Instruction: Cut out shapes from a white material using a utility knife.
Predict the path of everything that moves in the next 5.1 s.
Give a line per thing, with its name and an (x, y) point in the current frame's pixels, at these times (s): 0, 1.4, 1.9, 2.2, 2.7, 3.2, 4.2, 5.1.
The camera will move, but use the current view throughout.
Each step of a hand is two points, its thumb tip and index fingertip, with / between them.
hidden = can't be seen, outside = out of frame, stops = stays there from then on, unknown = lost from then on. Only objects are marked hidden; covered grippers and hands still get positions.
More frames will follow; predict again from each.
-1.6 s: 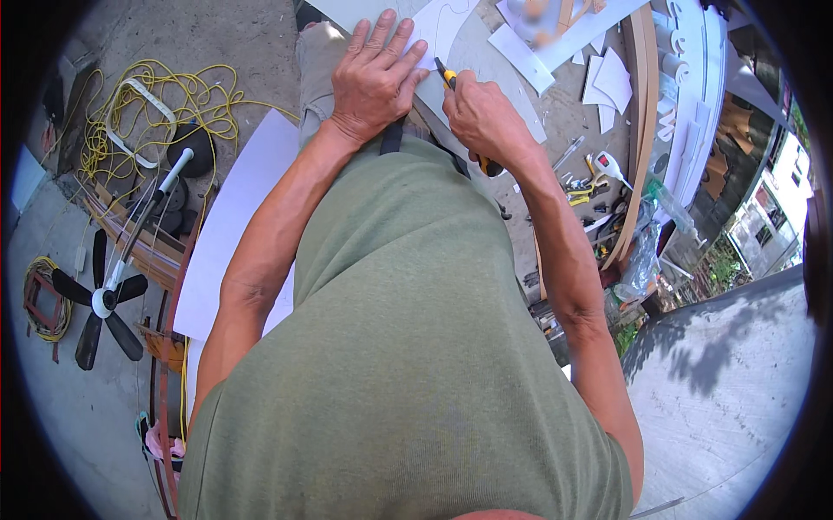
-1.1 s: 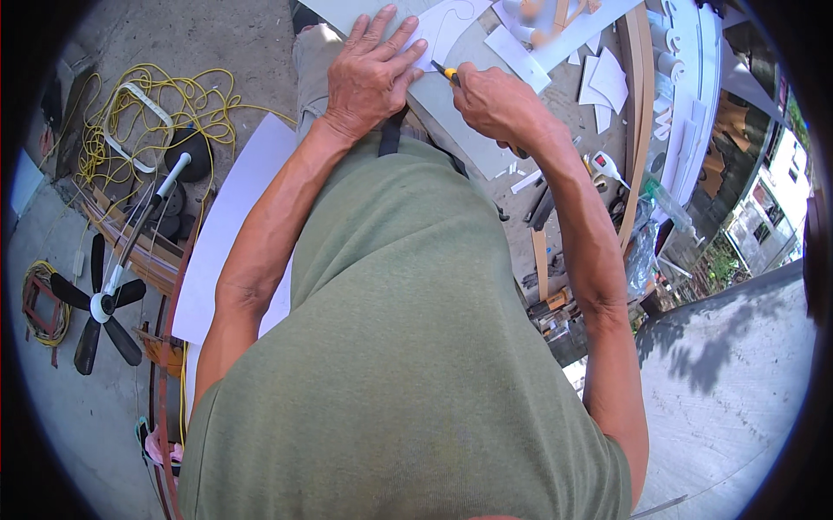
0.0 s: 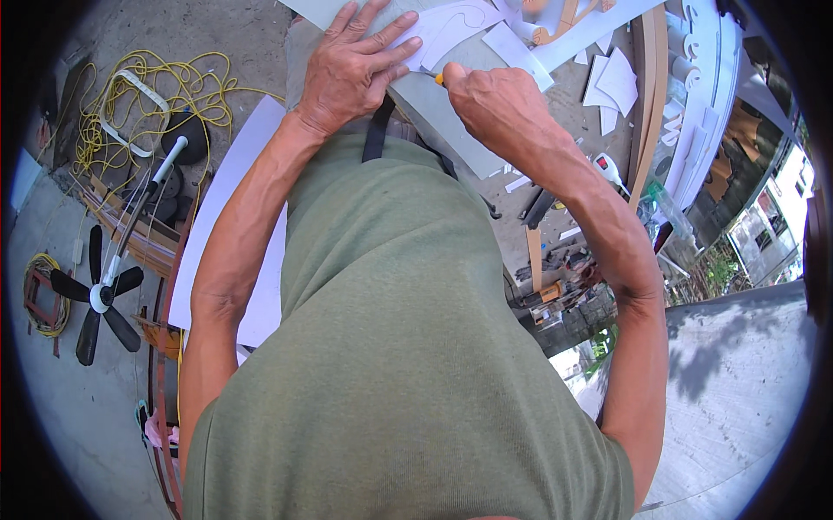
yellow and black utility knife: (471, 99) (505, 117) (460, 85) (451, 85) (484, 101) (516, 136) (545, 157) (618, 232)
white board piece with a drawn scroll outline: (435, 34) (434, 35) (433, 38) (418, 55) (431, 70) (465, 98) (487, 130) (579, 169)
left hand: (402, 66)/(427, 43) (396, 65)/(426, 28) (391, 63)/(409, 15) (395, 65)/(392, 20) (434, 64)/(432, 39) (461, 98)/(469, 69) (490, 120)/(488, 101) (520, 178)/(560, 202)
right hand: (466, 92)/(472, 90) (487, 114)/(503, 115) (433, 73)/(445, 71) (424, 75)/(438, 72) (450, 91)/(463, 68) (479, 128)/(491, 100) (519, 137)/(525, 124) (567, 211)/(625, 181)

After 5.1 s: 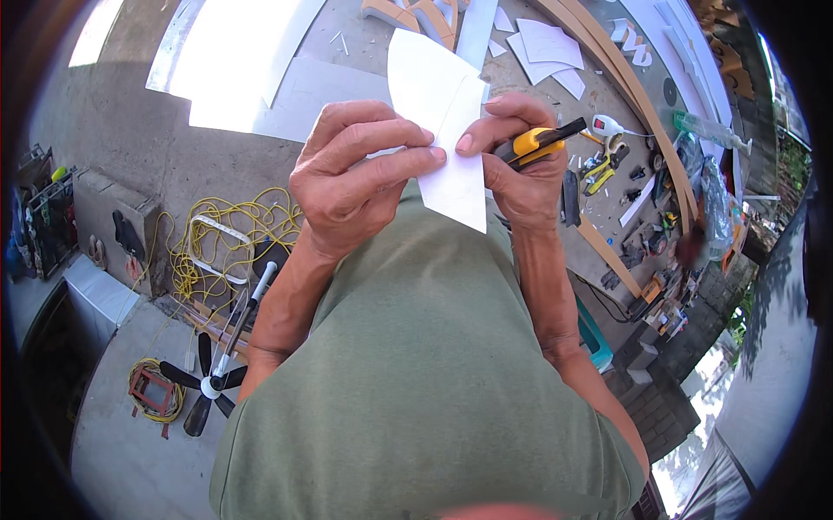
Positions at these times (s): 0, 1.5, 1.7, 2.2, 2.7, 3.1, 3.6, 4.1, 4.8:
yellow and black utility knife: (534, 146) (517, 161) (493, 133) (452, 137) (464, 139) (452, 146) (434, 121) (430, 117) (426, 122)
white board piece with a drawn scroll outline: (442, 125) (438, 132) (428, 131) (402, 142) (368, 122) (354, 94) hidden hidden (360, 96)
left hand: (417, 162)/(437, 156) (404, 159)/(405, 164) (407, 159)/(411, 152) (392, 130)/(393, 122) (371, 108)/(376, 101) (377, 106)/(387, 79) unknown
right hand: (469, 161)/(492, 103) (455, 178)/(469, 134) (450, 144)/(459, 100) (413, 134)/(423, 102) (450, 121)/(449, 118) (436, 137)/(441, 138) (412, 120)/(427, 114) (411, 115)/(423, 110) (415, 124)/(420, 116)

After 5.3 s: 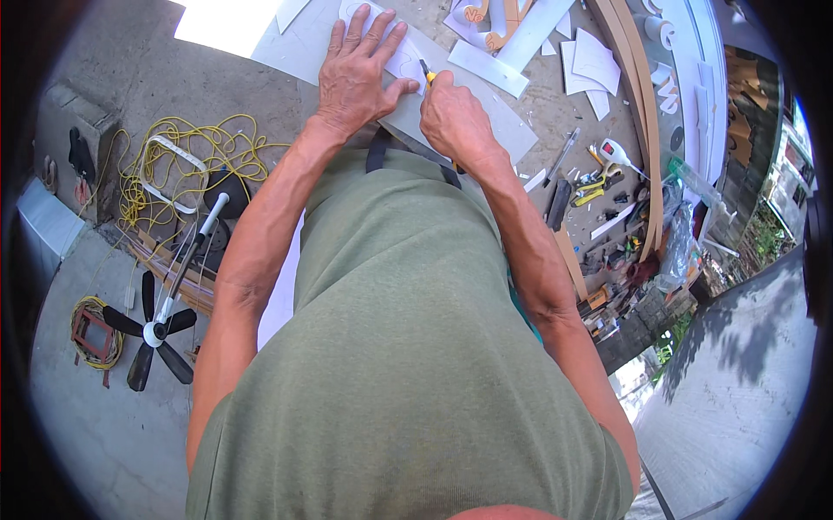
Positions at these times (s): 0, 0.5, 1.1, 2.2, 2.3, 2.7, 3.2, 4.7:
yellow and black utility knife: (442, 104) (471, 85) (466, 95) (465, 105) (465, 105) (457, 105) (464, 108) (463, 119)
white board piece with a drawn scroll outline: (388, 43) (389, 57) (385, 60) (385, 59) (387, 57) (382, 67) (382, 67) (407, 83)
left hand: (419, 81)/(410, 24) (405, 83)/(408, 43) (411, 79)/(417, 54) (412, 79)/(418, 54) (412, 80)/(418, 55) (413, 82)/(416, 57) (413, 83)/(415, 58) (414, 99)/(422, 76)
right hand: (432, 103)/(444, 96) (461, 82)/(467, 81) (458, 90)/(465, 89) (456, 101)/(461, 96) (455, 99)/(460, 95) (450, 104)/(458, 99) (454, 102)/(462, 100) (451, 105)/(465, 108)

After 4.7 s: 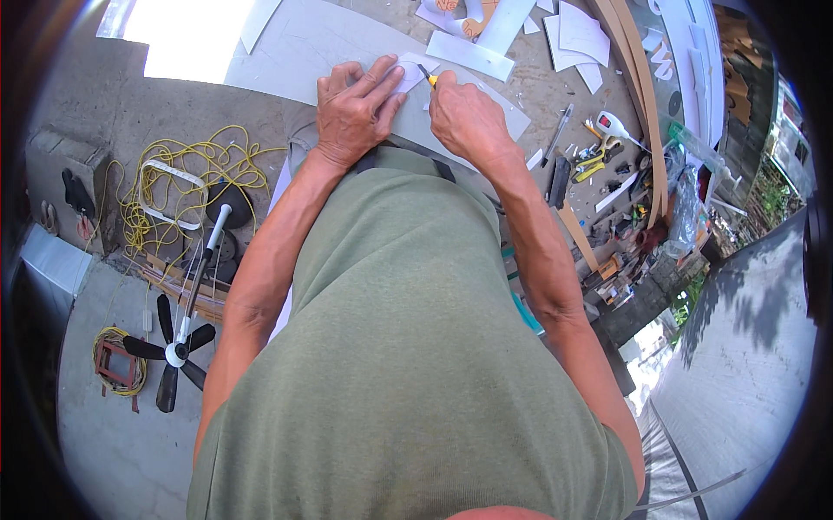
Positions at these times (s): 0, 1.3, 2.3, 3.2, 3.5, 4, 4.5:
yellow and black utility knife: (450, 109) (452, 116) (447, 116) (443, 115) (441, 119) (439, 121) (461, 139)
white board piece with a drawn scroll outline: (388, 81) (394, 82) hidden (398, 91) (397, 90) (397, 89) (404, 92)
right hand: (436, 97)/(451, 97) (437, 103)/(452, 110) (433, 103)/(449, 105) (426, 97)/(445, 104) (431, 104)/(440, 115) (418, 113)/(432, 114) (444, 121)/(454, 134)

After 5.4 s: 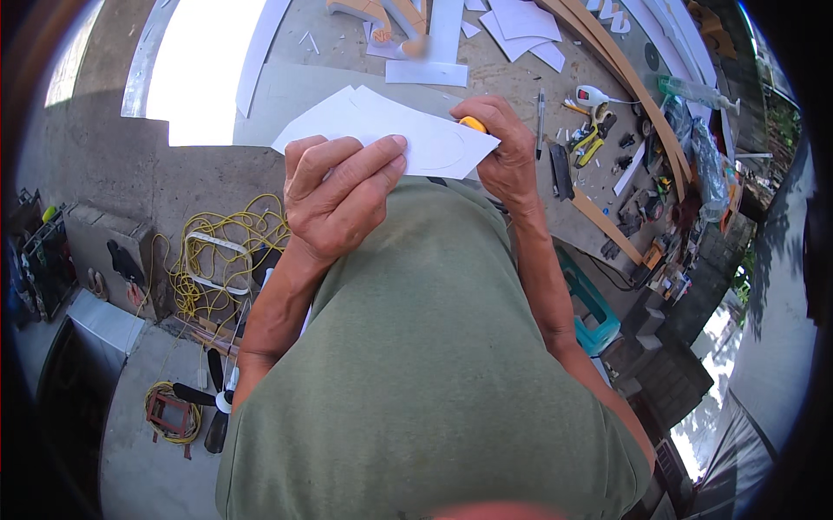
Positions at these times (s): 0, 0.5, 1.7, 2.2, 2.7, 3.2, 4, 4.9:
yellow and black utility knife: (474, 127) (471, 139) (462, 128) (459, 127) (511, 166) (499, 151) (465, 144) (398, 112)
white board piece with a drawn scroll outline: (388, 134) (374, 139) (409, 117) (407, 113) (427, 169) (422, 164) (353, 117) (357, 107)
left hand: (390, 162)/(393, 164) (385, 170)/(386, 181) (394, 135)/(390, 118) (380, 132)/(381, 124) (379, 153)/(390, 148) (372, 146)/(383, 141) (348, 93)/(363, 82) (389, 146)/(336, 95)
right hand: (464, 133)/(456, 110) (466, 139)/(459, 120) (424, 117)/(430, 102) (424, 118)/(429, 100) (452, 178)/(455, 174) (447, 168)/(445, 161) (438, 130)/(449, 141) (380, 108)/(400, 109)

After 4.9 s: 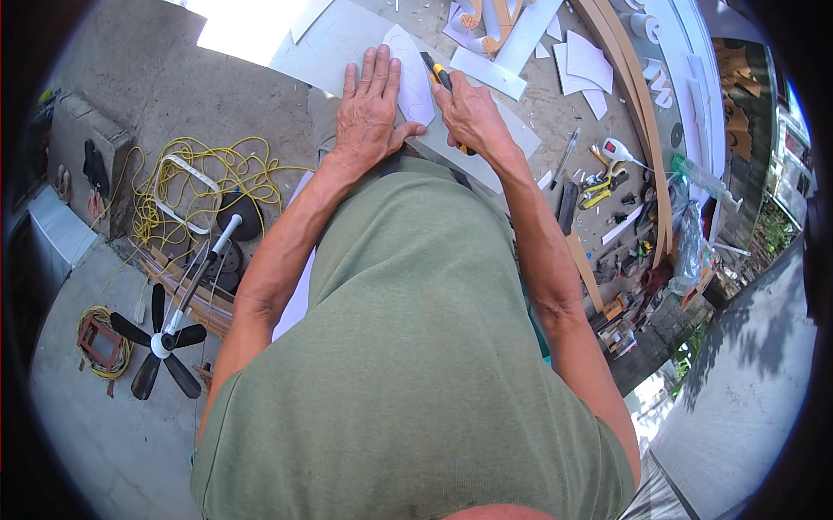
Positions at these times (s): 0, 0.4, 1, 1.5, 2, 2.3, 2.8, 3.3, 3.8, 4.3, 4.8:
yellow and black utility knife: (448, 99) (446, 100) (446, 98) (447, 109) (454, 132) (456, 141) (460, 143) (462, 138) (460, 144) (464, 152) (512, 129)
white board piece with a drawn scroll outline: (409, 78) (408, 78) (408, 78) (410, 81) (413, 81) (413, 81) (409, 81) (404, 94) (404, 97) (405, 99) (415, 105)
left hand: (423, 127)/(394, 59) (425, 127)/(395, 60) (426, 127)/(402, 60) (424, 128)/(402, 65) (427, 127)/(404, 63) (428, 128)/(404, 64) (423, 126)/(408, 61) (411, 120)/(435, 85) unknown
right hand: (434, 88)/(449, 97) (432, 89)/(447, 99) (429, 85)/(448, 91) (434, 99)/(452, 104) (442, 126)/(459, 129) (443, 134)/(461, 138) (452, 137)/(465, 138) (459, 137)/(469, 137) (455, 145)/(464, 145) (454, 146)/(467, 148) (485, 120)/(495, 113)

